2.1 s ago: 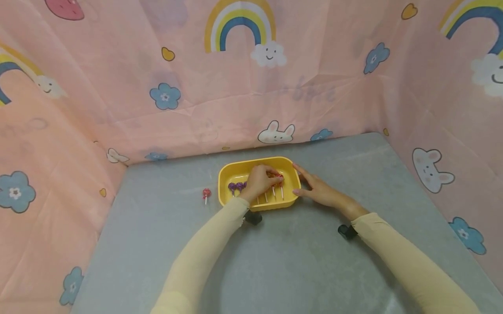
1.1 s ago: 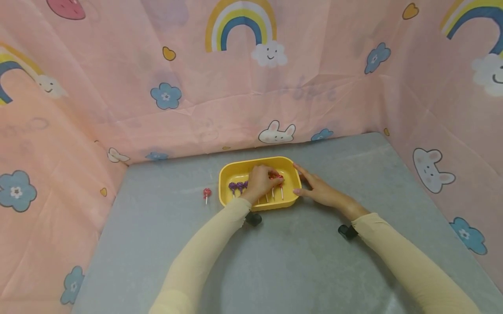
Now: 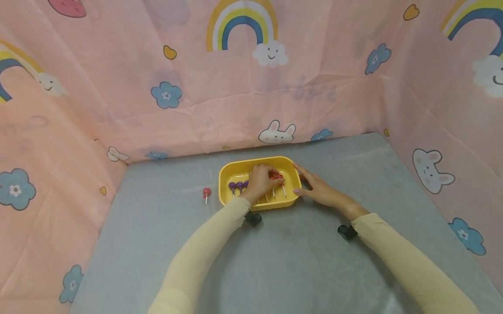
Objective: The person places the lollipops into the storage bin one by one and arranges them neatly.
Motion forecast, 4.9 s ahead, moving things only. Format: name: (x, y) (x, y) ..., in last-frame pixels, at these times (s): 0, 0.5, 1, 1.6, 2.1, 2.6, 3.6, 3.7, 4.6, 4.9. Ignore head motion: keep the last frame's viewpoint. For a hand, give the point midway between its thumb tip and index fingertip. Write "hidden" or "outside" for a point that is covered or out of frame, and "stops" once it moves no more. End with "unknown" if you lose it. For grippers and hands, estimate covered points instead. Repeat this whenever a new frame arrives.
red lollipop: (207, 194) (207, 194) (207, 194) (207, 194) (207, 194) (207, 194) (207, 194) (208, 196) (209, 184) (214, 175)
left hand: (288, 177) (287, 174) (273, 165) (240, 156) (219, 162) (208, 170) (216, 190) (216, 190) (217, 179) (224, 169)

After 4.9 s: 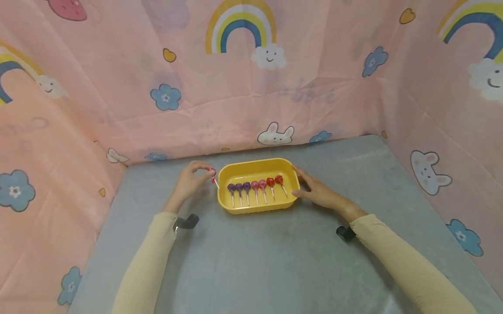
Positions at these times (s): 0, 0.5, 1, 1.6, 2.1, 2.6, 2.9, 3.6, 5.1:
red lollipop: (213, 176) (230, 164) (249, 163) (272, 166) (283, 170) (286, 176) (287, 177) (288, 181) (287, 182)
left hand: (223, 171) (239, 159) (258, 157) (281, 159) (291, 163) (294, 170) (296, 171) (296, 174) (292, 180)

